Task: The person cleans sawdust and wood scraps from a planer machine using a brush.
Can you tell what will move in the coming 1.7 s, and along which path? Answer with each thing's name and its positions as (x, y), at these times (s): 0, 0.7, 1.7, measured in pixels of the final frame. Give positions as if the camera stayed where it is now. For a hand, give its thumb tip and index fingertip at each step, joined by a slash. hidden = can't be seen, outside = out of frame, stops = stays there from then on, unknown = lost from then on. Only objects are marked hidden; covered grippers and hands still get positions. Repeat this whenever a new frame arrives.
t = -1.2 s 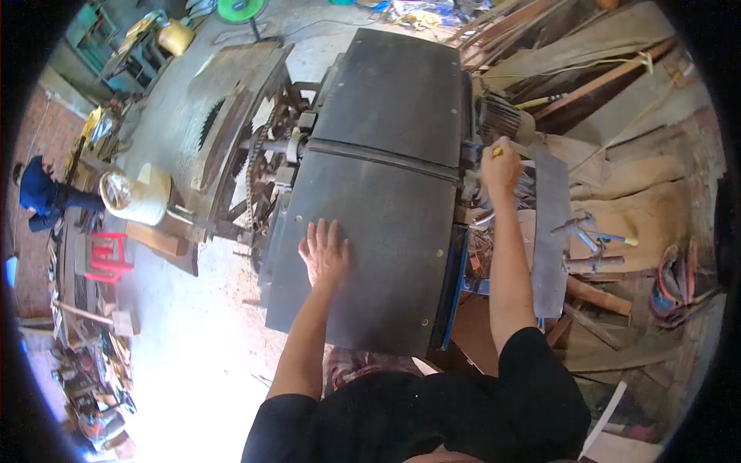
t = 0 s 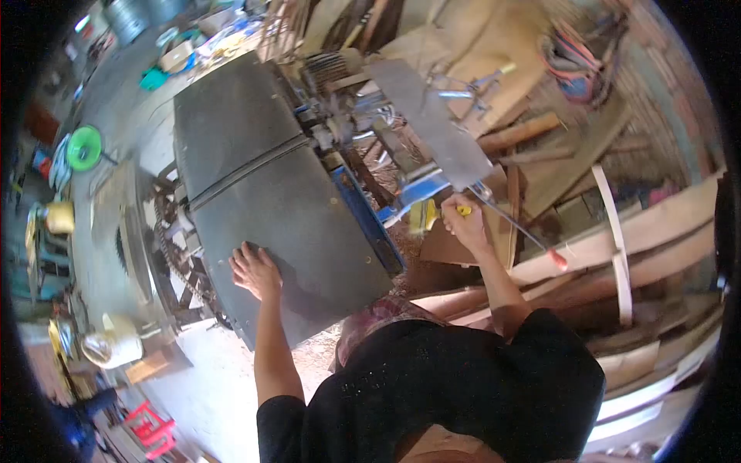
yellow-handled paintbrush: (438, 213) (477, 225) (422, 54)
left hand: (261, 251)/(243, 244) (326, 209)/(305, 197) unknown
right hand: (446, 208)/(446, 214) (490, 224)/(488, 228) (422, 40)/(431, 44)

